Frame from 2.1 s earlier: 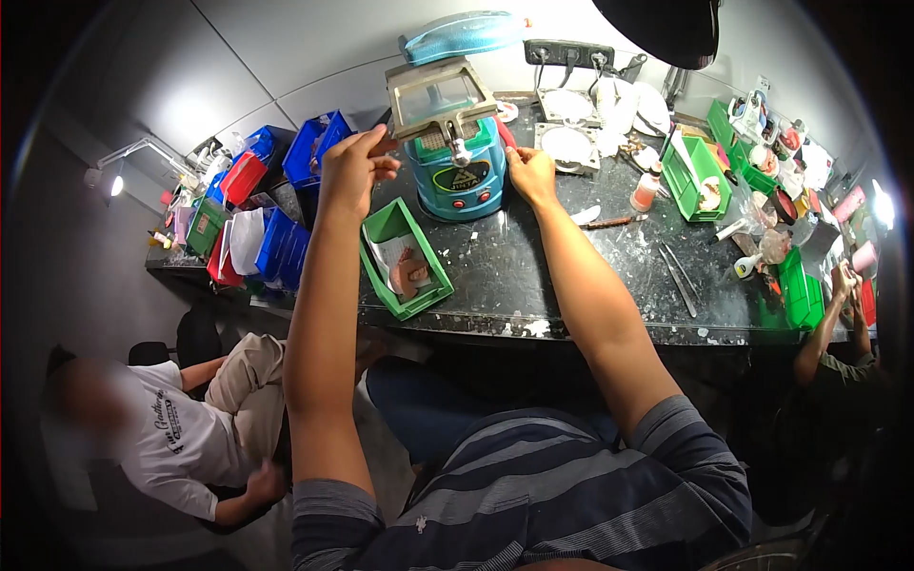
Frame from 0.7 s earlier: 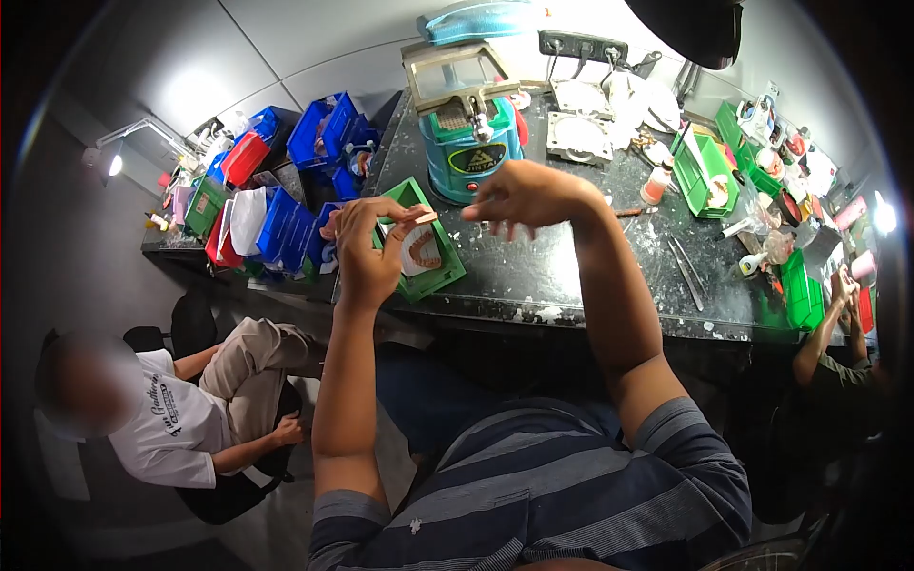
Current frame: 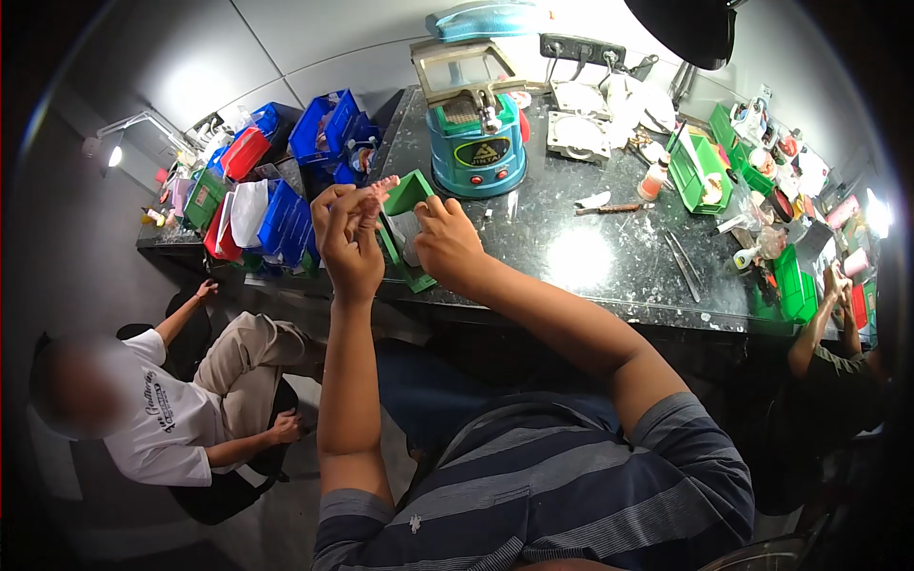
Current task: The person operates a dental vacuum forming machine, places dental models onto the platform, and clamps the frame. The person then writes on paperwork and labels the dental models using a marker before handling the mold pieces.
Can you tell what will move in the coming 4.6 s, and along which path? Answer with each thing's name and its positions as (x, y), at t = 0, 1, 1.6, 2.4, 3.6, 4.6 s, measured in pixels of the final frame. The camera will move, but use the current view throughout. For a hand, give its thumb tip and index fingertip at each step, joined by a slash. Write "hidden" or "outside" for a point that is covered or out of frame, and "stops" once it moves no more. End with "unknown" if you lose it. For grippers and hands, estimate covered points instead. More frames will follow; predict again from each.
pink dental arch model (wider): (378, 187) (405, 134) (443, 95) (454, 99) (455, 122) (458, 123)
pink dental arch model (narrower): hidden (531, 129) (504, 85) (503, 88) (500, 129) (506, 135)
left hand: (377, 200)/(371, 188) (421, 141)/(409, 122) (454, 117)/(444, 97) (457, 120)/(443, 92) (447, 132)/(436, 103) (449, 129)/(457, 125)
right hand: (420, 246)/(426, 242) (551, 132)/(548, 135) (507, 93)/(498, 86) (504, 106)/(510, 82) (493, 113)/(490, 85) (490, 111)/(491, 86)

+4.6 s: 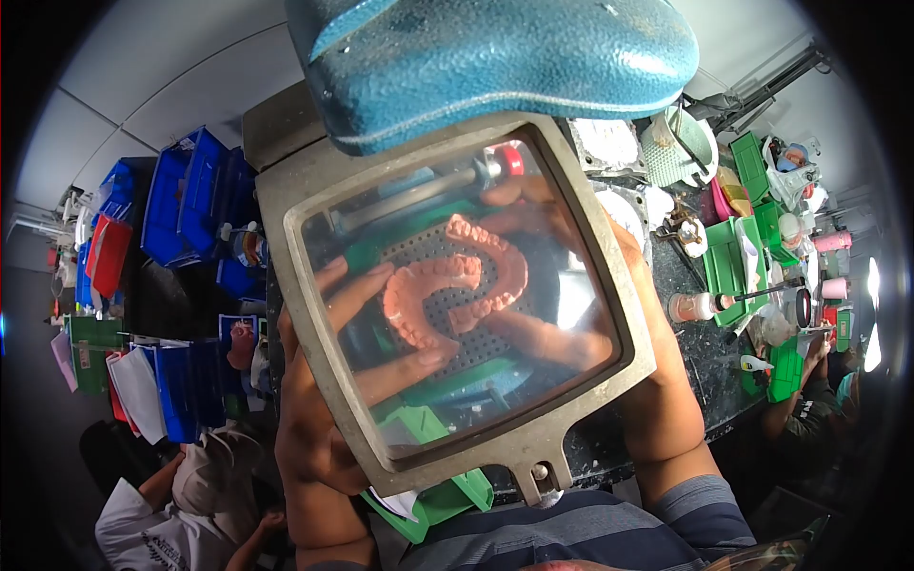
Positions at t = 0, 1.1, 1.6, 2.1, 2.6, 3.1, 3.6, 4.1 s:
pink dental arch model (wider): (417, 290) (428, 307) (424, 312) (422, 310) (394, 294) (406, 257) stops
pink dental arch model (narrower): (507, 274) (507, 274) (507, 282) (505, 283) (484, 275) (478, 262) stops
left hand: (430, 434)/(429, 349) (374, 417)/(363, 318) (380, 404)/(372, 301) (399, 411)/(378, 305) (377, 390)/(346, 269) (370, 367)/(330, 247) (310, 314)/(324, 263) (304, 307)/(305, 230)
right hand: (507, 317)/(505, 222) (505, 322)/(504, 217) (513, 315)/(506, 218) (508, 320)/(503, 226) (519, 322)/(519, 200) (619, 392)/(649, 272) (563, 473)/(560, 432) (768, 353)/(768, 336)

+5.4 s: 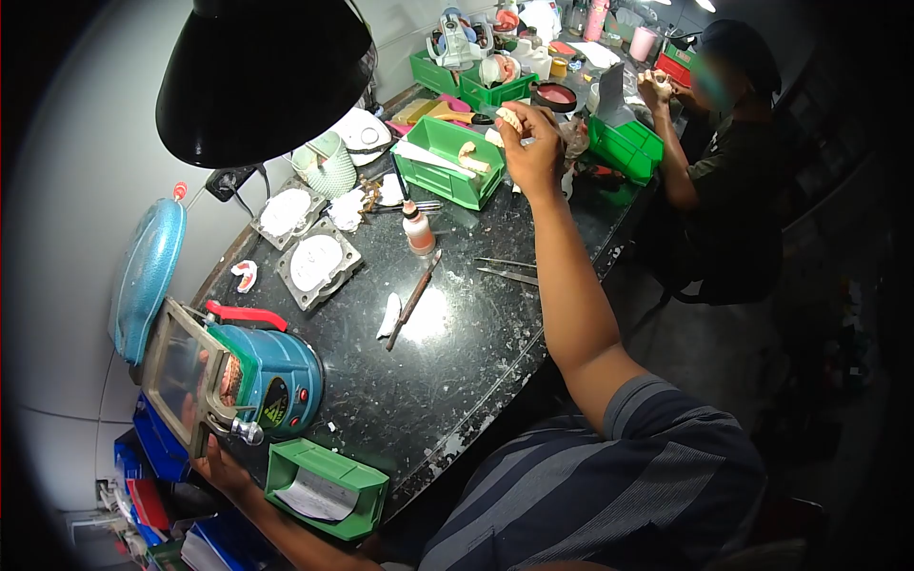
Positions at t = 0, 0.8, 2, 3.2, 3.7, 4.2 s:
cream dental arch model: (510, 118) (470, 147) hidden (509, 136) (509, 160) (480, 148)
peach dental arch model: (471, 158) hidden (417, 152) (366, 156) (369, 187) (369, 187)
left hand: (207, 431)/(204, 414) (207, 438)/(192, 401) (211, 433)/(194, 402) (213, 434)/(192, 408) (207, 432)/(192, 398) (205, 433)/(192, 400)
right hand: (502, 119)/(505, 103) (465, 148)/(464, 137) (477, 124)/(482, 113) (476, 126)/(482, 116) (548, 94)/(493, 109) (464, 145)/(455, 131)

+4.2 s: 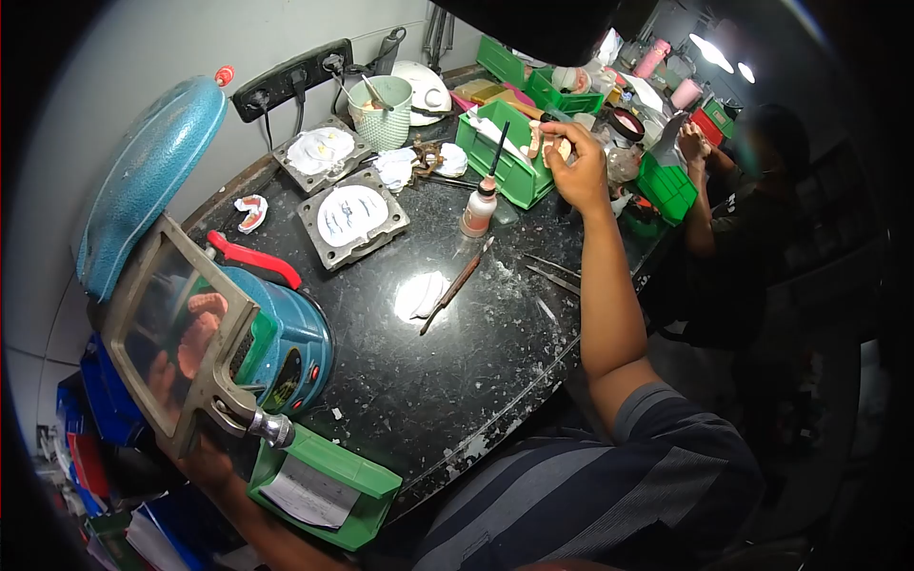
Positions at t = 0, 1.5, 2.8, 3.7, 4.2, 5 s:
green plastic bin: (324, 485) (324, 485) (324, 485) (497, 449) (669, 328) (643, 264)
paper order form: (310, 494) (310, 494) (310, 494) (483, 460) (662, 313) (639, 250)
left hand: (182, 411)/(165, 361) (157, 406)/(148, 363) (157, 391)/(168, 364) (161, 381)/(172, 361) (168, 372)/(174, 351) (167, 371)/(166, 340)
right hand: (549, 140)/(546, 124) (549, 140)/(556, 129) (602, 137)/(587, 156) (549, 423)/(570, 416) (702, 323)/(709, 333) (670, 264)/(677, 274)

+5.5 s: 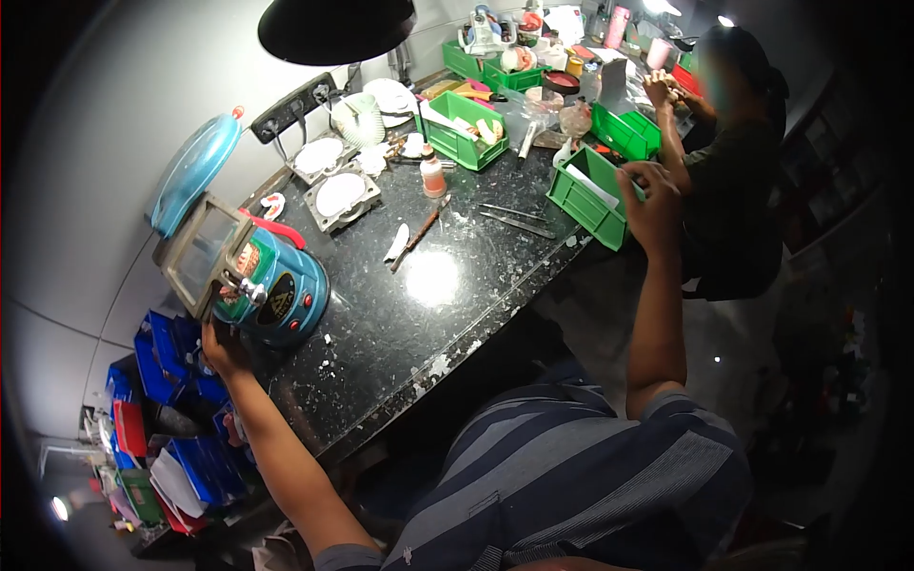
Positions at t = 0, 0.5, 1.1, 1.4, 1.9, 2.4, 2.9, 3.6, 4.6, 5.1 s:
paper order form: (593, 187) (578, 181) (583, 169) (489, 214) (381, 372) (360, 399) (364, 385) (388, 358) (413, 344) (415, 336)
white marker pen: (527, 138) (527, 138) (527, 138) (527, 138) (521, 144) (513, 151) (503, 161) (385, 316) (368, 290) (377, 243)
left hand: (209, 312)/(214, 295) (200, 320)/(203, 308) (177, 390)/(174, 373) (379, 362)/(348, 326) (331, 365)/(372, 325) (289, 412)/(355, 335) (291, 397)/(354, 331) (311, 395)/(359, 337) (421, 360)/(374, 355) (430, 359)/(373, 315)
right hand: (620, 169)/(629, 167) (569, 195)/(585, 189) (588, 154)/(602, 162) (512, 218)/(511, 220) (476, 156)/(486, 154) (507, 159)/(507, 150) (519, 174)/(508, 176) (429, 319)/(420, 316) (401, 300)/(391, 294) (412, 262)/(403, 250)

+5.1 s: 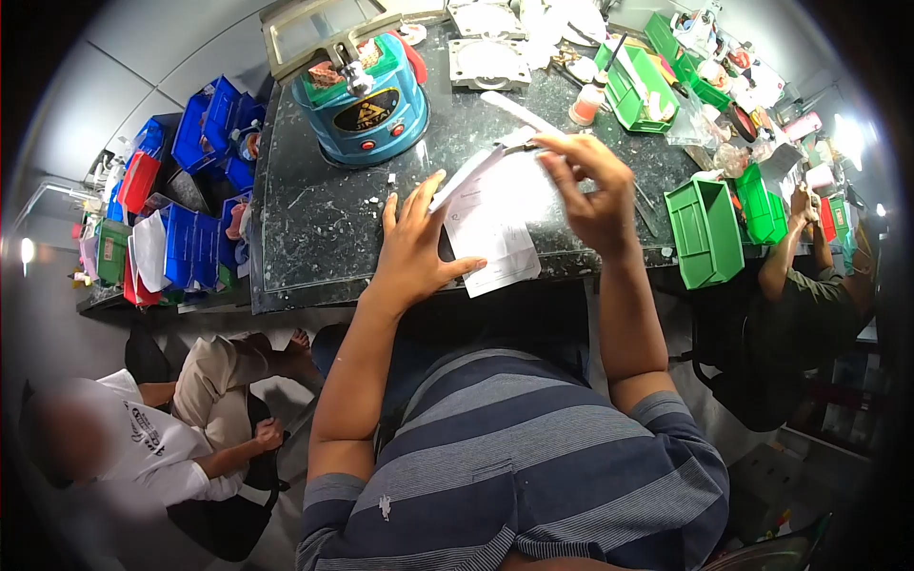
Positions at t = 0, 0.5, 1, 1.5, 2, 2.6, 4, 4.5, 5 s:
paper order form: (490, 228) (483, 229) (478, 229) (478, 229) (465, 229) (459, 218) (459, 213) (459, 212) (479, 221)
white marker pen: (523, 116) (566, 180) (568, 147) (578, 126) (521, 207) (520, 213) (509, 214) (506, 214) (550, 192)
left hand: (483, 260)/(458, 183) (489, 261)/(433, 181) (489, 262)/(432, 181) (485, 260)/(431, 183) (469, 238)/(429, 184) (464, 237)/(448, 205) (460, 238)/(452, 212) (459, 238)/(453, 213) (465, 236)/(468, 211)
right hand: (541, 158)/(540, 141) (581, 195)/(595, 193) (580, 161)/(592, 175) (560, 146)/(565, 145) (480, 201)/(480, 197) (479, 206)/(489, 199) (475, 211)/(490, 211) (474, 212)/(488, 211) (514, 172)/(517, 181)

